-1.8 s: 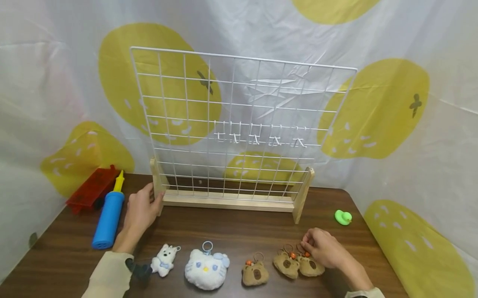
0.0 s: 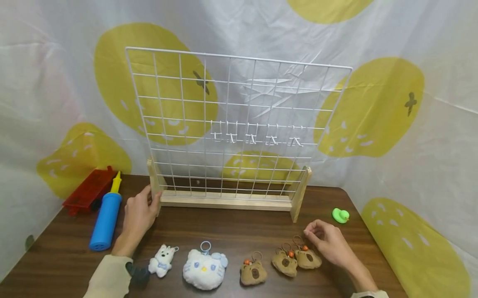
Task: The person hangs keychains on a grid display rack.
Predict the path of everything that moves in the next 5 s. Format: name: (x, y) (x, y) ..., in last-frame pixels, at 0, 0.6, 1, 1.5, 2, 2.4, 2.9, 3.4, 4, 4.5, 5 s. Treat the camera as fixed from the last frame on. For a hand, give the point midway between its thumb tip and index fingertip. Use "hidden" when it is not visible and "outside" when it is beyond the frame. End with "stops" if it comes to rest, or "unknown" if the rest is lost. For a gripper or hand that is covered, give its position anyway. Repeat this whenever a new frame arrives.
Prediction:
brown capybara plush keychain: (308, 259) (308, 260) (308, 260) (308, 259) (305, 250) (297, 220) (298, 197) (301, 171) (290, 172) (289, 168) (292, 167)
right hand: (304, 228) (300, 234) (301, 232) (302, 230) (303, 221) (309, 205) (309, 179) (306, 149) (299, 147) (303, 148) (293, 196)

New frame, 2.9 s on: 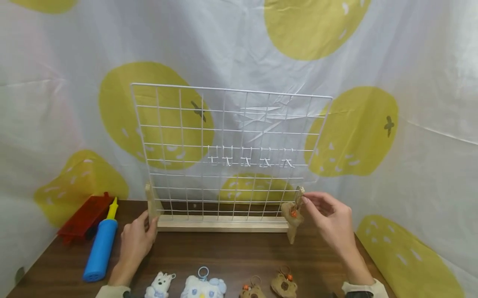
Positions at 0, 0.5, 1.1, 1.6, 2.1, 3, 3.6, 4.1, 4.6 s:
brown capybara plush keychain: (292, 214) (293, 188) (284, 190) (282, 186) stops
brown capybara plush keychain: (284, 286) (284, 286) (284, 286) (284, 286) (284, 286) (284, 284) (285, 282) (266, 255) (270, 206)
right hand: (303, 196) (298, 168) (291, 166) (295, 167) (288, 214) (288, 261) (284, 250) (276, 235) (277, 188)

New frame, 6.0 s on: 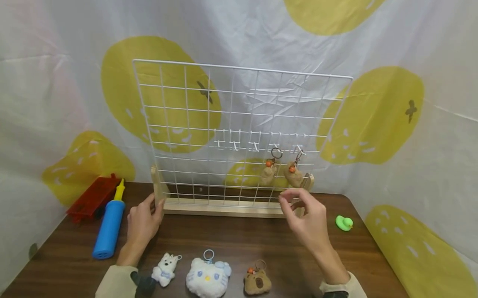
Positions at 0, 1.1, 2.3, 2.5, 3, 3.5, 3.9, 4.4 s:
brown capybara plush keychain: (257, 281) (257, 281) (259, 276) (259, 276) (261, 271) stops
right hand: (282, 195) (267, 255) (271, 254) (271, 252) (271, 246) (263, 249) (265, 247) (264, 240)

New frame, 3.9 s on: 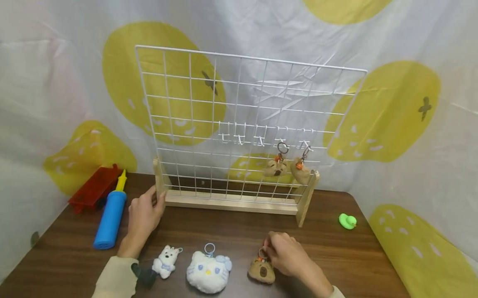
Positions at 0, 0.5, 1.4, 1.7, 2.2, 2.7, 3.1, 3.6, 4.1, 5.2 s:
brown capybara plush keychain: (261, 270) (263, 267) (263, 200) (260, 192) (259, 171) (257, 169) stops
right hand: (266, 243) (266, 236) (275, 182) (270, 162) (268, 147) (267, 149) (271, 160) (254, 196) (225, 230) (220, 238)

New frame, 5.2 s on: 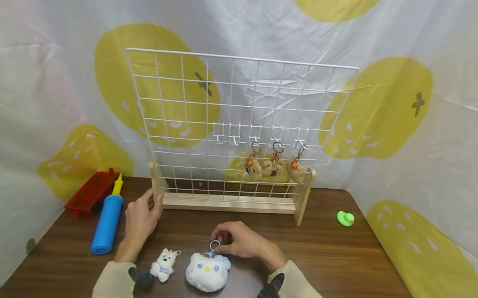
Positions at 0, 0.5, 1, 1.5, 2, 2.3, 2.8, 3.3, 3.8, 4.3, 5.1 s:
Hello Kitty plush keychain: (208, 272) (209, 266) (227, 218) (219, 210) (224, 200) (224, 180) (224, 173) (219, 175) (226, 175) (230, 175) (230, 175)
right hand: (219, 239) (225, 230) (230, 202) (231, 181) (237, 165) (238, 155) (239, 143) (238, 145) (240, 143) (237, 162) (191, 236)

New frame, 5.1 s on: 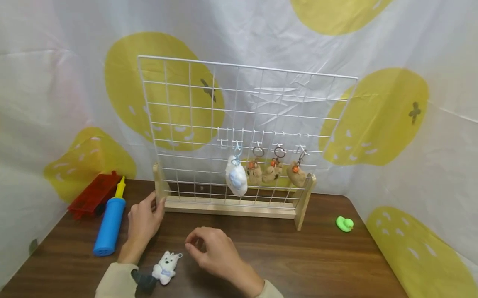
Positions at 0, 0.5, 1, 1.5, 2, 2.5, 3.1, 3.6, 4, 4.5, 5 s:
small white dog plush keychain: (165, 268) (165, 268) (165, 268) (164, 271) (187, 250) (196, 226) (205, 191) (217, 186) (219, 183) (215, 171) (216, 170)
right hand: (193, 238) (186, 252) (184, 253) (184, 256) (198, 235) (205, 211) (208, 183) (224, 165) (226, 156) (227, 150) (227, 154)

